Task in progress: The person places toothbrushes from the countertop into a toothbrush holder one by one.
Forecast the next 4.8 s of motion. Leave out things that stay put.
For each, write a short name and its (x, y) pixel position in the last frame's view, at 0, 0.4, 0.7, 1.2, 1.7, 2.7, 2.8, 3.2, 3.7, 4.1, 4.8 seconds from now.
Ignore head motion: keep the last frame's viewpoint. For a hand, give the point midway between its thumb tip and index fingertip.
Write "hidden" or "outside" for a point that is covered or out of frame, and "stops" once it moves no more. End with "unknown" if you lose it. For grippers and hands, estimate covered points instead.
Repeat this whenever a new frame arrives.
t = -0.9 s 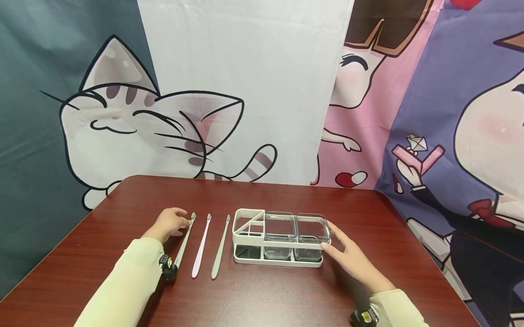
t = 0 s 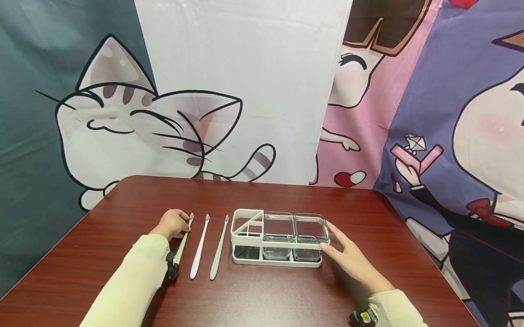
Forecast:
pale gray toothbrush: (183, 244) (183, 244) (183, 243) (184, 241) (186, 232) (203, 203) (206, 200) (221, 194) (237, 193) (245, 200) (252, 212)
left hand: (186, 228) (187, 230) (187, 230) (187, 226) (188, 212) (195, 180) (196, 177) (209, 171) (226, 174) (236, 181) (250, 195)

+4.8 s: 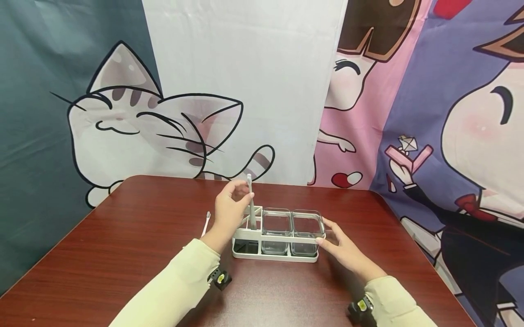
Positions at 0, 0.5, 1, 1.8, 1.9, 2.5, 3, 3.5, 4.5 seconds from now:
pale gray toothbrush: (251, 207) (258, 216) (260, 220) stops
left hand: (249, 190) (258, 199) (261, 204) (259, 204) (257, 202) (234, 195) (214, 196) (205, 202) (201, 216)

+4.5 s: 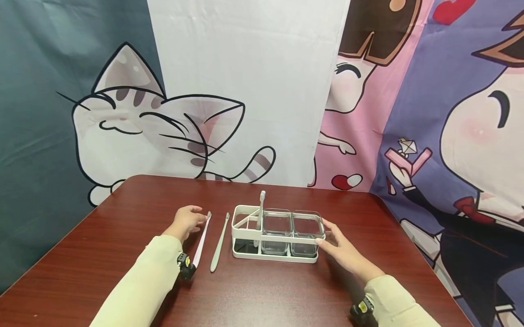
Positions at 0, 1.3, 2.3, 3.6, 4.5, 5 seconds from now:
pink toothbrush: (201, 243) (202, 241) (202, 240) (208, 221) (224, 200) (233, 192)
left hand: (202, 215) (206, 225) (206, 227) (208, 198) (218, 176) (221, 170)

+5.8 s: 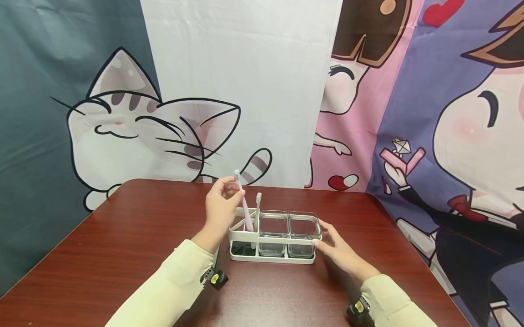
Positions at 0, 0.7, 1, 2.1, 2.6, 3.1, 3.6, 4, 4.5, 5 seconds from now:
pink toothbrush: (245, 203) (249, 213) (249, 218) stops
left hand: (239, 186) (247, 197) (247, 202) (251, 207) (250, 206) (236, 199) (221, 197) (216, 203) (215, 210) (218, 217)

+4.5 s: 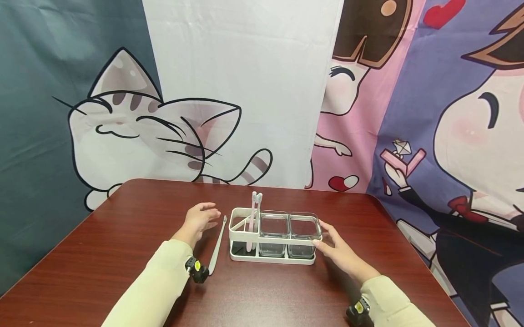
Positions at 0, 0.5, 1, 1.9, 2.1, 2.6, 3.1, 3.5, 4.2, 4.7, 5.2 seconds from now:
pale green toothbrush: (218, 245) (218, 245) (218, 245) (218, 245) (218, 245) (220, 244) (218, 244) (215, 240) (213, 235) (216, 228) (223, 217)
left hand: (215, 210) (219, 217) (219, 222) (220, 227) (221, 228) (220, 227) (220, 226) (217, 220) (213, 210) (210, 202) (211, 193)

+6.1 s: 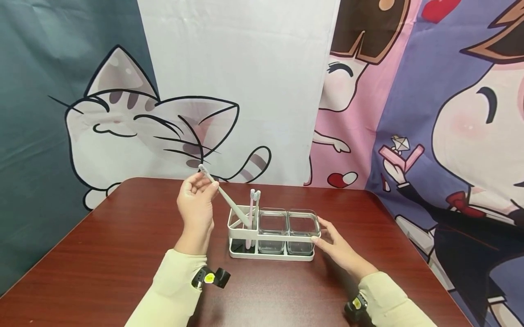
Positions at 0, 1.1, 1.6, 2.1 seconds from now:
pale green toothbrush: (226, 196) (241, 203) (245, 210) (247, 216)
left hand: (210, 178) (233, 189) (239, 193) (241, 200)

